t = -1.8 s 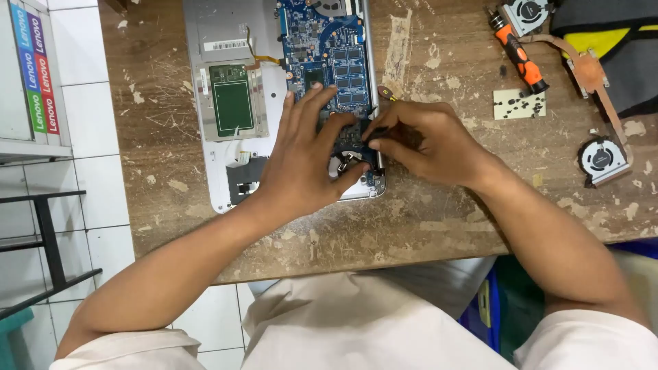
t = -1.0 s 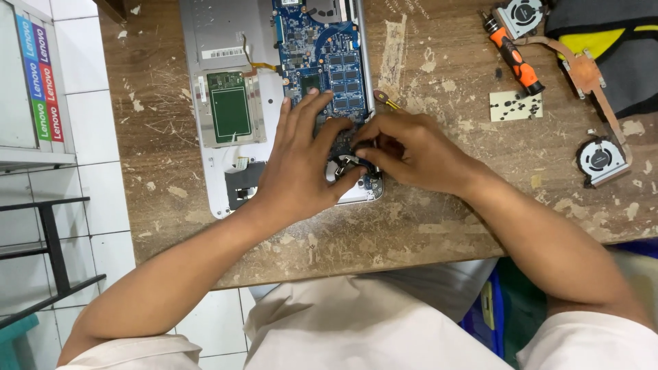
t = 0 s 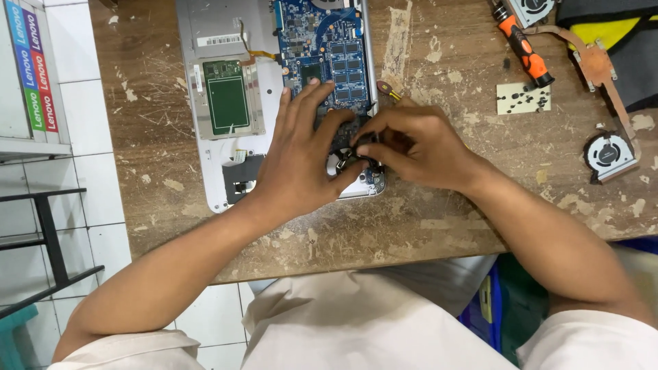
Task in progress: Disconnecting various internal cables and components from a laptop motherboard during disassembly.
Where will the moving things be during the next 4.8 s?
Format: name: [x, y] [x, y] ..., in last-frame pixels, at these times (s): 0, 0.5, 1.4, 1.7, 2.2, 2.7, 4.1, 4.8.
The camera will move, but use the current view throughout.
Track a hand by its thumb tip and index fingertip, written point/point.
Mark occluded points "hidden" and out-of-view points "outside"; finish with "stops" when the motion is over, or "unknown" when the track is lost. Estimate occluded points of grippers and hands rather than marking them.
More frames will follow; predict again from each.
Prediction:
black tape-wrapped laptop cable: [362, 145] [357, 139] [356, 141] [364, 132] [366, 139] [363, 142] [372, 126] [360, 127]
right hand: [358, 153]/[357, 140] [352, 144]/[356, 133] [352, 148]/[354, 140] [360, 141]/[362, 132] [362, 145]/[366, 136] [356, 148]/[358, 141] [366, 137]/[367, 123] [356, 136]/[356, 126]

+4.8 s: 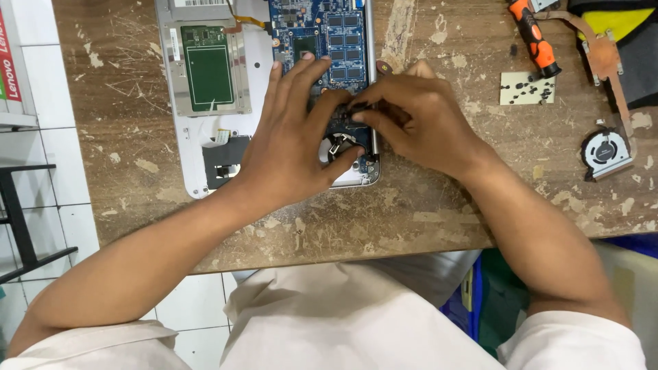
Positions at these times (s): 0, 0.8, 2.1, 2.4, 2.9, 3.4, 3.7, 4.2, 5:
black tape-wrapped laptop cable: [357, 110] [375, 107] [355, 123] [370, 117] [368, 120] [355, 129] [357, 123] [362, 133] [365, 132]
right hand: [352, 119]/[352, 108] [372, 120]/[372, 112] [357, 132]/[363, 121] [368, 127]/[379, 119] [362, 129]/[370, 119] [351, 136]/[354, 127] [355, 130]/[361, 120] [362, 144]/[365, 130] [366, 144]/[372, 132]

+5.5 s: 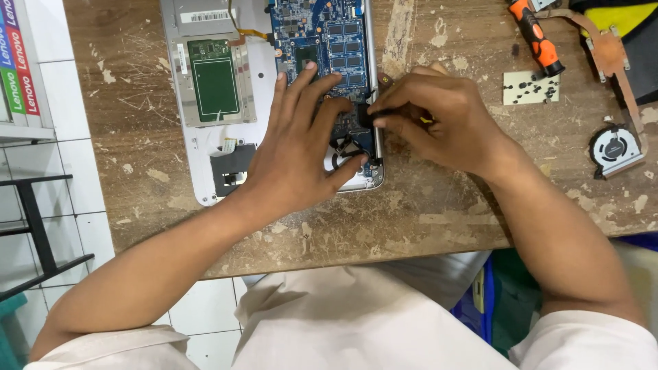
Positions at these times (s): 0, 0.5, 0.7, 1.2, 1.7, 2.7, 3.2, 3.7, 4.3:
black tape-wrapped laptop cable: [372, 116] [367, 140] [365, 146] [359, 123] [360, 136] [358, 143] [363, 135] [355, 135] [377, 124]
left hand: [366, 158]/[351, 110] [366, 158]/[352, 110] [366, 157]/[351, 111] [366, 160]/[349, 113] [366, 159]/[348, 115] [364, 161]/[348, 113] [366, 160]/[349, 110] [363, 156]/[337, 139] [373, 163]/[370, 151]
right hand: [374, 124]/[376, 111] [374, 149]/[375, 138] [374, 153]/[369, 146] [360, 127]/[359, 117] [359, 141]/[356, 132] [367, 149]/[360, 138] [366, 147]/[367, 135] [354, 142]/[354, 133] [383, 127]/[387, 113]

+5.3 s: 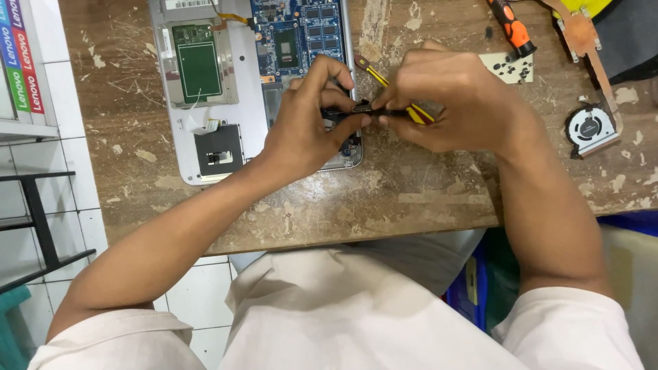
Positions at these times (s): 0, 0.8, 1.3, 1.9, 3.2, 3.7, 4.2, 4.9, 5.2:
black tape-wrapped laptop cable: [368, 111] [365, 110] [361, 111] [366, 108] [360, 110] [360, 110] [363, 107] [355, 84] [333, 111]
left hand: [370, 125]/[347, 88] [368, 126]/[345, 88] [368, 125]/[345, 88] [366, 126]/[343, 89] [370, 125]/[345, 90] [368, 126]/[346, 90] [367, 125]/[345, 92] [359, 161]/[350, 160] [344, 150]/[326, 171]
right hand: [380, 119]/[406, 113] [373, 117]/[399, 118] [368, 118]/[396, 115] [371, 107]/[406, 109] [359, 114]/[388, 115] [368, 115]/[387, 115] [377, 98]/[398, 102] [354, 91]/[366, 81] [336, 117]/[335, 107]

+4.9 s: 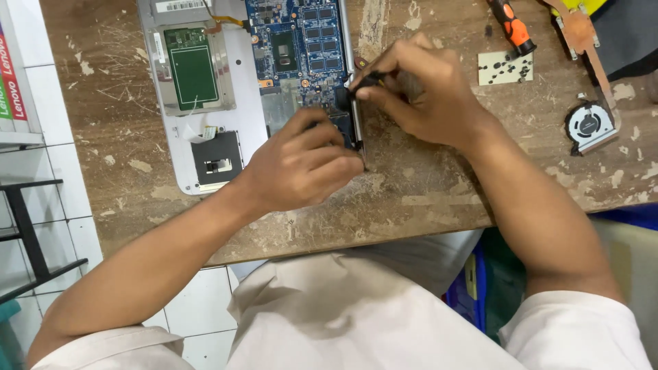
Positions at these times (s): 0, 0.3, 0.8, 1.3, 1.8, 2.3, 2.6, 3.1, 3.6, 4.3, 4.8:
black tape-wrapped laptop cable: [358, 87] [345, 121] [354, 110] [361, 116] [355, 113] [365, 100] [360, 105] [350, 115] [352, 109] [350, 96] [350, 99]
left hand: [364, 167]/[355, 166] [349, 156]/[331, 178] [346, 169]/[333, 183] [343, 169]/[333, 178] [348, 155]/[336, 167] [314, 122]/[327, 113] [320, 129]/[327, 110] [320, 131]/[327, 104] [322, 124]/[325, 99] [324, 129]/[332, 92] [323, 129]/[331, 96]
right hand: [357, 95]/[369, 84] [338, 121]/[337, 111] [333, 110]/[344, 97] [342, 128]/[361, 120] [338, 111]/[349, 97] [351, 100]/[363, 87] [348, 104]/[350, 91] [336, 119]/[346, 107] [342, 116]/[347, 100] [337, 108]/[350, 99] [343, 119]/[353, 117]

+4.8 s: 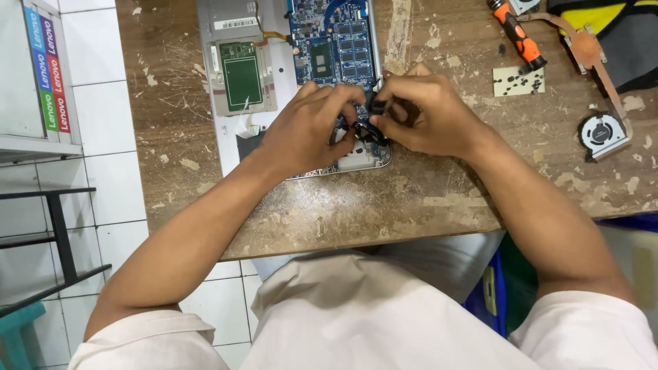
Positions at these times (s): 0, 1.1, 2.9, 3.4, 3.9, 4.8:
black tape-wrapped laptop cable: [372, 111] [353, 113] [363, 114] [363, 114] [352, 119] [358, 166]
left hand: [353, 133]/[362, 102] [334, 112]/[341, 112] [72, 101]/[86, 106] unknown
right hand: [371, 124]/[381, 121] [361, 113]/[358, 99] unknown

